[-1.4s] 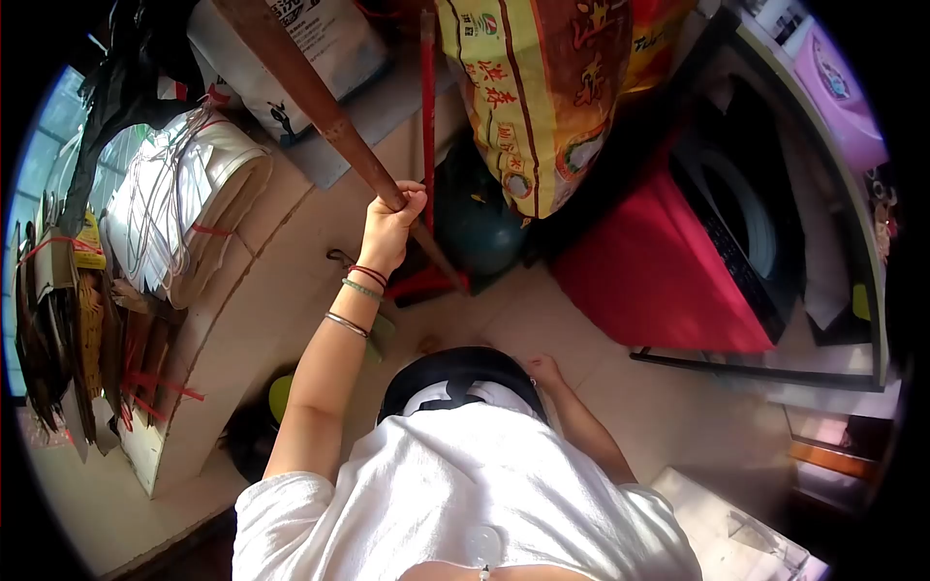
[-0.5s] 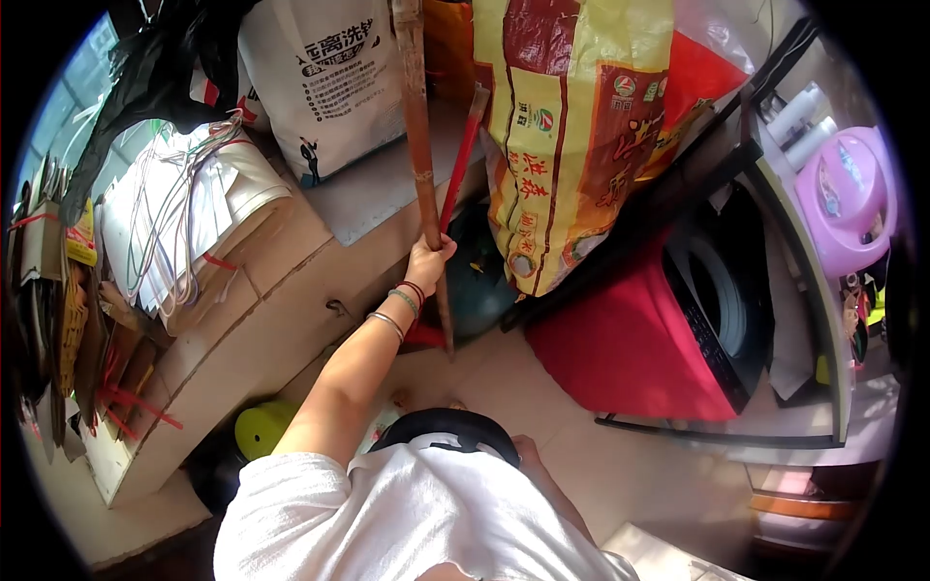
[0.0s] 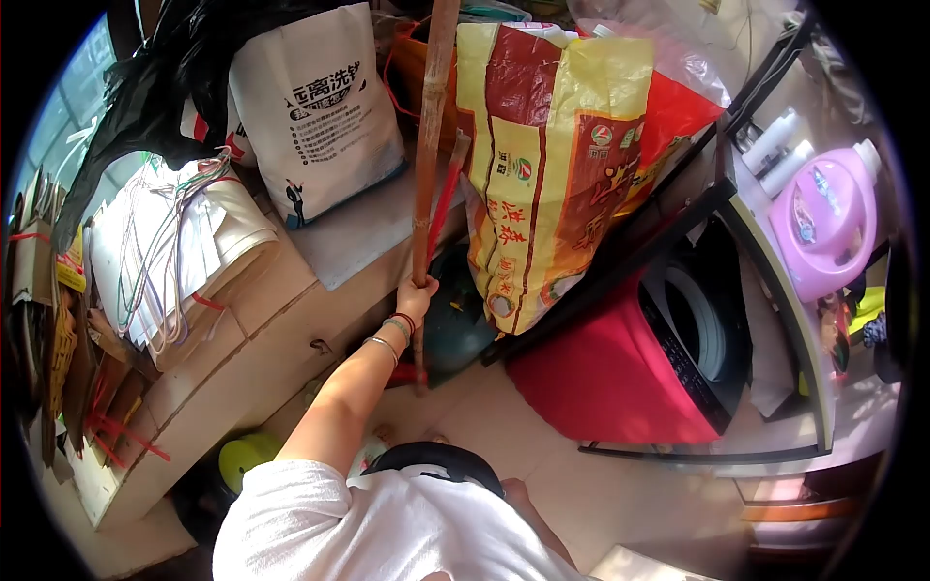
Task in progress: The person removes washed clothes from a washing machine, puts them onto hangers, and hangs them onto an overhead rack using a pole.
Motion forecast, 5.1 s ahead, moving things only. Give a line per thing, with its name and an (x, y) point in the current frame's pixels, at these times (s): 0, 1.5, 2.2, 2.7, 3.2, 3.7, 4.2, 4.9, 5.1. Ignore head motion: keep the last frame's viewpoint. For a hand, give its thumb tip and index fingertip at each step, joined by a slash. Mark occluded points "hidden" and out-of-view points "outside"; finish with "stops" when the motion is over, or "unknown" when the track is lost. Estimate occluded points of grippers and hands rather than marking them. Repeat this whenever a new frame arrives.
left hand: (436, 281)/(433, 281) (344, 430)/(342, 433) (414, 445)/(409, 440) (593, 365)/(595, 354) (623, 293)/(614, 282) (668, 325)/(669, 313) (657, 325)/(657, 316) (654, 316)/(648, 306) (653, 316)/(642, 308)
right hand: (494, 484)/(495, 484) (460, 479)/(462, 483) (511, 490)/(511, 492) (684, 451)/(677, 451) (725, 438)/(719, 439) (730, 404)/(727, 408) (682, 343)/(674, 348) (636, 352)/(634, 347) (635, 353)/(633, 349)

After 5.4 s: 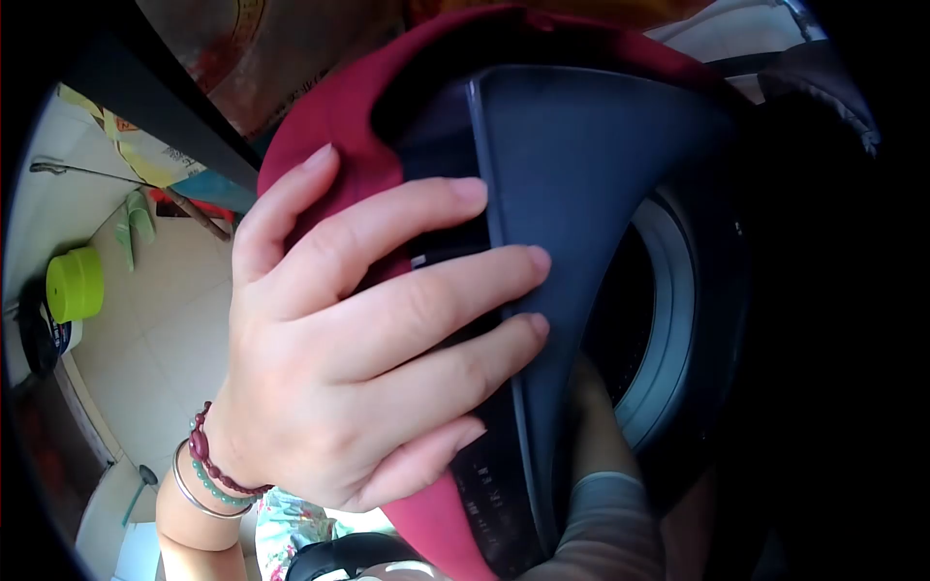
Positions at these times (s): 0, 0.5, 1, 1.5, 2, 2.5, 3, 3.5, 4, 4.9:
red plaid patterned cloth: hidden hidden hidden hidden hidden hidden hidden (496, 368) (671, 385) (117, 511)
light blue garment: hidden hidden (553, 311) (553, 311) (553, 311) (553, 311) (553, 311) (567, 367) (581, 438) outside
yellow garment: hidden hidden hidden hidden hidden (580, 328) (580, 328) (578, 397) (628, 526) hidden
left hand: (491, 424)/(472, 326) (494, 423)/(444, 318) (493, 442)/(460, 351) (466, 517)/(495, 403) (457, 482)/(462, 360) (443, 492)/(464, 355) (454, 484)/(457, 346) (485, 479)/(477, 356) (472, 471)/(518, 427) (132, 559)/(120, 495)
right hand: (528, 324)/(531, 316) (523, 320)/(526, 313) (502, 331)/(507, 324) (473, 388)/(477, 369) (468, 367)/(469, 359) (422, 345)/(419, 333) (424, 335)/(411, 310) (519, 365)/(512, 352) (687, 475)/(726, 440) outside

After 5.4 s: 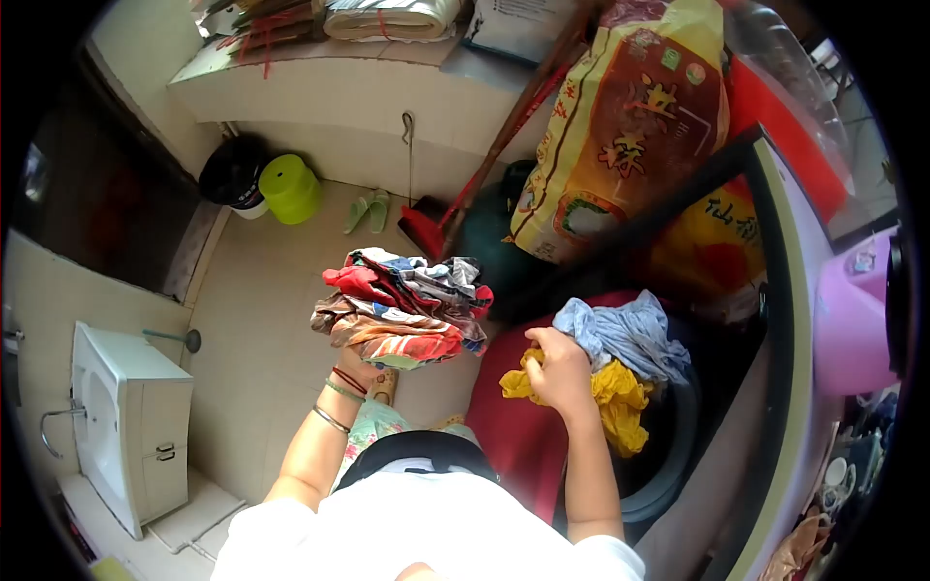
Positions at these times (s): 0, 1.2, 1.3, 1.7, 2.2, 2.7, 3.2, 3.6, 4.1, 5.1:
red plaid patterned cloth: (403, 305) (301, 300) (298, 294) (294, 291) (282, 259) (203, 241) (212, 186) (227, 157) (226, 120) (243, 76)
mint green wire hanger: hidden hidden hidden hidden hidden hidden outside outside outside (329, 49)
light blue garment: (625, 334) (604, 329) (601, 329) (611, 322) stops
yellow garment: (610, 399) (583, 398) stops
left hand: (368, 321)/(385, 311) (274, 309)/(291, 298) (270, 300)/(286, 289) (277, 286)/(297, 275) (215, 273)/(237, 258) (151, 235)/(174, 208) (196, 176)/(218, 162) (201, 153)/(227, 139) (222, 107)/(239, 103) (249, 60)/(269, 63)
right hand: (531, 354)/(530, 337) (566, 356)/(586, 337) (562, 354)/(580, 338) (323, 306)/(337, 270) (419, 164)/(402, 175) (392, 195)/(394, 199) outside outside outside (269, 114)/(283, 103)

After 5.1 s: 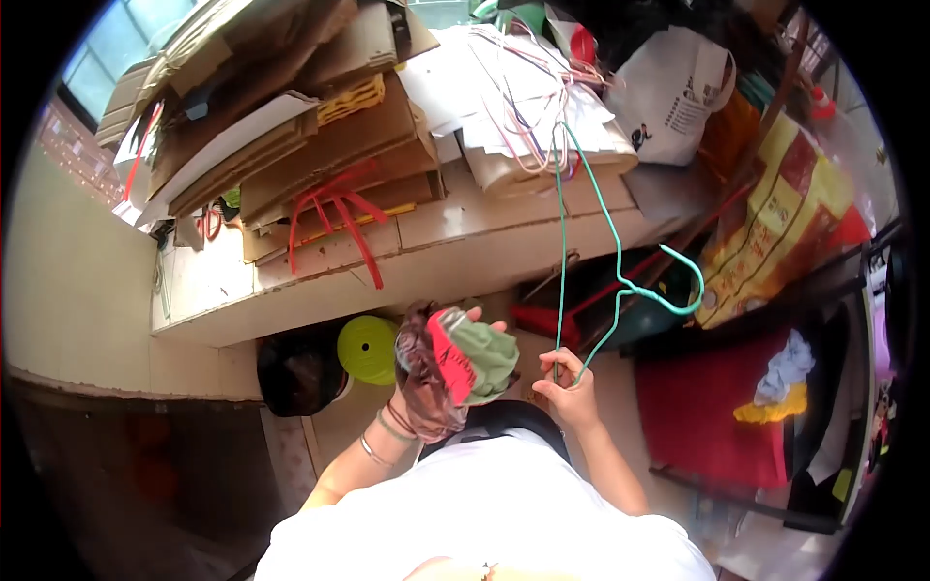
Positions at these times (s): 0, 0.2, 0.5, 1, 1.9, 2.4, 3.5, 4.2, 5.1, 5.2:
red plaid patterned cloth: (453, 363) (514, 361) (592, 373) (721, 428) (709, 397) (701, 402) (706, 406) (712, 428) (803, 359) (812, 350)
mint green wire hanger: (603, 269) (591, 290) (655, 307) (697, 323) (716, 451) (740, 381) (756, 410) (749, 415) (857, 390) (866, 386)
left hand: (425, 324)/(480, 314) (520, 344)/(552, 308) (602, 344)/(627, 313) (742, 398)/(744, 373) (752, 342)/(751, 350) (699, 343)/(703, 335) (703, 308)/(694, 317) (714, 340)/(708, 331) unknown
right hand: (532, 387)/(541, 361) (532, 400)/(552, 368) (598, 393)/(605, 383) (649, 419)/(661, 406) (711, 448)/(694, 454) (711, 461)/(702, 464) (732, 482)/(716, 483) (723, 490)/(719, 496) unknown

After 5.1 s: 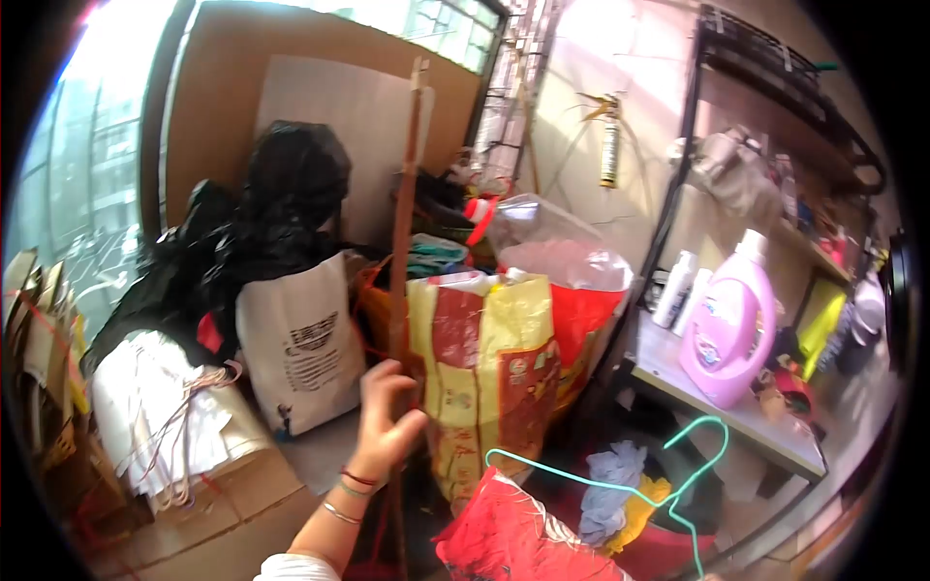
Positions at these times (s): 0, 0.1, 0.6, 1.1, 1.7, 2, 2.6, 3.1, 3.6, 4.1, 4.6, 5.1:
long wooden clothes pole: (400, 298) (400, 298) (694, 383) (740, 410) (711, 378) (755, 312) (810, 157) (810, 52) (733, 39) (605, 314) (439, 487) (397, 461)
red plaid patterned cloth: (563, 540) (569, 526) (784, 419) (793, 372) (773, 292) (814, 196) hidden hidden hidden hidden hidden hidden
mint green wire hanger: (685, 496) (701, 478) (853, 183) (841, 120) hidden hidden hidden hidden hidden hidden hidden hidden

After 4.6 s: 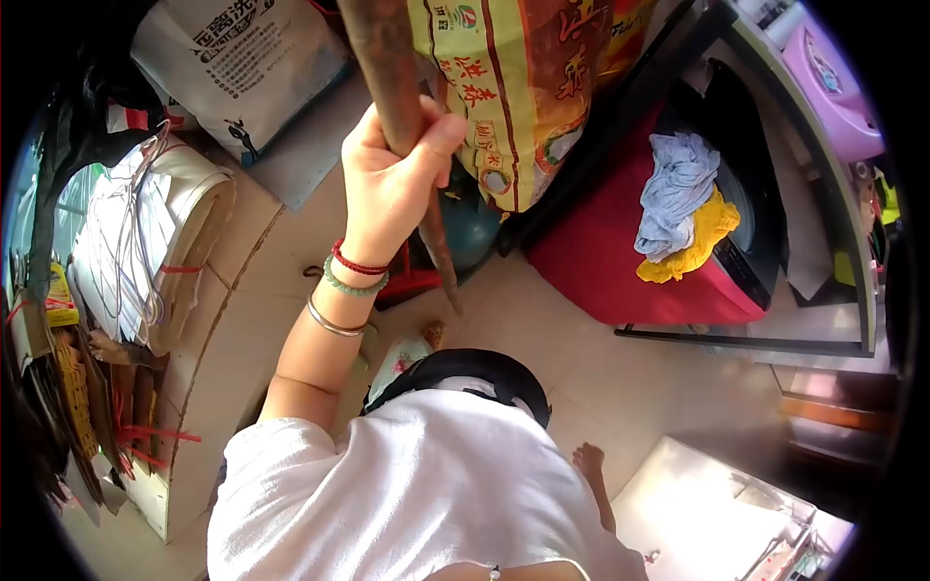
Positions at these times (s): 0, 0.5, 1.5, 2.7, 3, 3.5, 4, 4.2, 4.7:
long wooden clothes pole: (404, 123) (365, 117) (355, 47) (381, 95) stops
light blue garment: (674, 192) (674, 192) (674, 192) (689, 170) (652, 169) (580, 346) (463, 371) (399, 439) (343, 482)
yellow garment: (700, 237) (700, 237) (700, 237) (719, 222) (711, 214) (705, 196) (697, 228) stops
small whitish-grey cloth: hidden hidden hidden (682, 240) (686, 216) (680, 193) (675, 202) stops
left hand: (452, 119)/(445, 124) (397, 125)/(395, 132) (398, 144)/(384, 141) (691, 218)/(703, 185) (657, 184)/(659, 169) (538, 347)/(547, 319) (380, 396)/(427, 343) (341, 477)/(369, 440) (335, 483)/(330, 464)
right hand: (577, 438)/(576, 438) (536, 406)/(536, 403) (535, 341)/(533, 347) (689, 221)/(717, 204) (688, 230)/(708, 208) (705, 197)/(714, 187) (596, 276)/(593, 238) (413, 396)/(392, 371) (334, 516)/(319, 515)

